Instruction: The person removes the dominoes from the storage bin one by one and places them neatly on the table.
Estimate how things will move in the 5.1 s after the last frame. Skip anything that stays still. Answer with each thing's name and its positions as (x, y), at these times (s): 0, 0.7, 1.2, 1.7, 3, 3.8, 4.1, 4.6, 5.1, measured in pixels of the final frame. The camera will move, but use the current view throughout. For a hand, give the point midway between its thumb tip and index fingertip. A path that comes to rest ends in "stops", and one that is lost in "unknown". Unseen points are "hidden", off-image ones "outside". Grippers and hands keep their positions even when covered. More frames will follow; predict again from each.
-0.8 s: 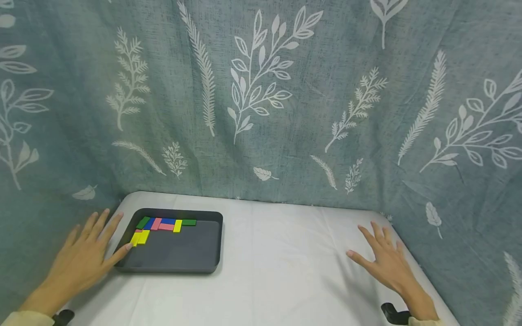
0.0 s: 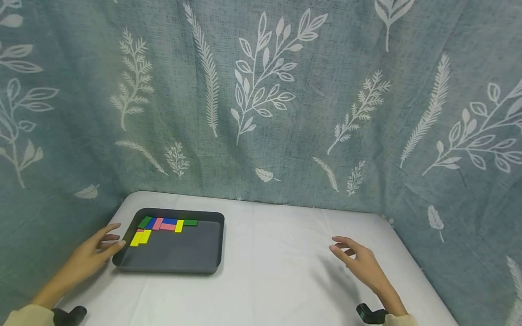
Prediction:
right hand: (336, 240) (307, 239) (291, 238) (274, 234) (224, 220) (200, 222) (199, 222) (200, 225) (198, 230)

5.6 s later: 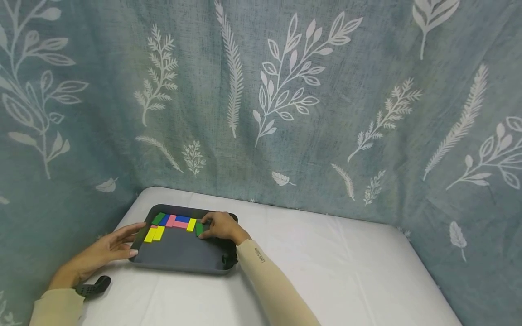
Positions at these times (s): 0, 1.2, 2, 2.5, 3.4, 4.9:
green domino: (199, 229) (221, 220) (248, 220) (266, 223) (279, 230) (279, 231)
right hand: (209, 227) (230, 221) (256, 220) (273, 222) (286, 228) (284, 224)

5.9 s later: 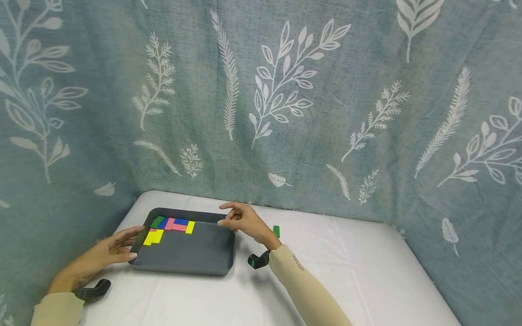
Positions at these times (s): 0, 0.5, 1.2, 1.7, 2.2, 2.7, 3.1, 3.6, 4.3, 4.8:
yellow domino: (190, 227) (190, 227) (190, 227) (190, 227) (189, 228) (189, 227) (191, 224) (203, 214) (226, 214) (245, 215)
right hand: (229, 213) (206, 218) (199, 222) (200, 225) (199, 227) (199, 226) (201, 224) (212, 212) (236, 213) (254, 215)

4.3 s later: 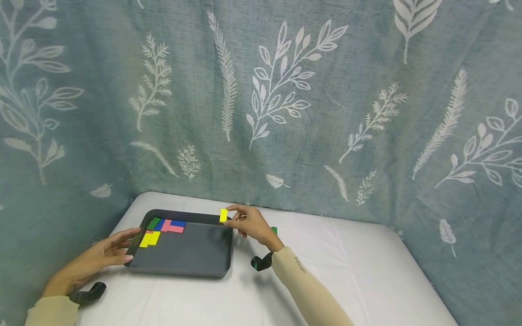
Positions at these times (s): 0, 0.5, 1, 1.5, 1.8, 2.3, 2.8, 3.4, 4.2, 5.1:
yellow domino: (223, 216) (243, 216) (263, 220) (279, 226) (287, 230) stops
right hand: (233, 215) (252, 216) (270, 220) (287, 225) (294, 228) (296, 231) (295, 232) (294, 232) (289, 224) (249, 214)

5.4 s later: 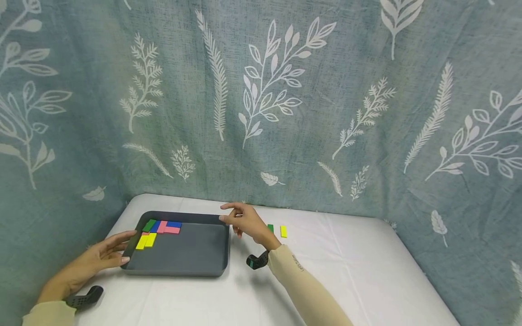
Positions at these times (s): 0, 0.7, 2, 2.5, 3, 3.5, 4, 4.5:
right hand: (229, 211) (197, 214) (185, 222) (182, 226) (182, 227) (186, 229) stops

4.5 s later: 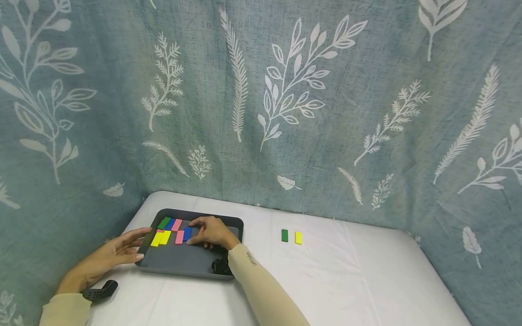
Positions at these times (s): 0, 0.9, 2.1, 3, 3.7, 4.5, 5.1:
blue domino: (188, 234) (198, 225) (238, 221) (275, 227) (297, 234) (310, 238) (310, 238)
right hand: (197, 231) (208, 224) (247, 220) (283, 225) (304, 233) (316, 236) (317, 237)

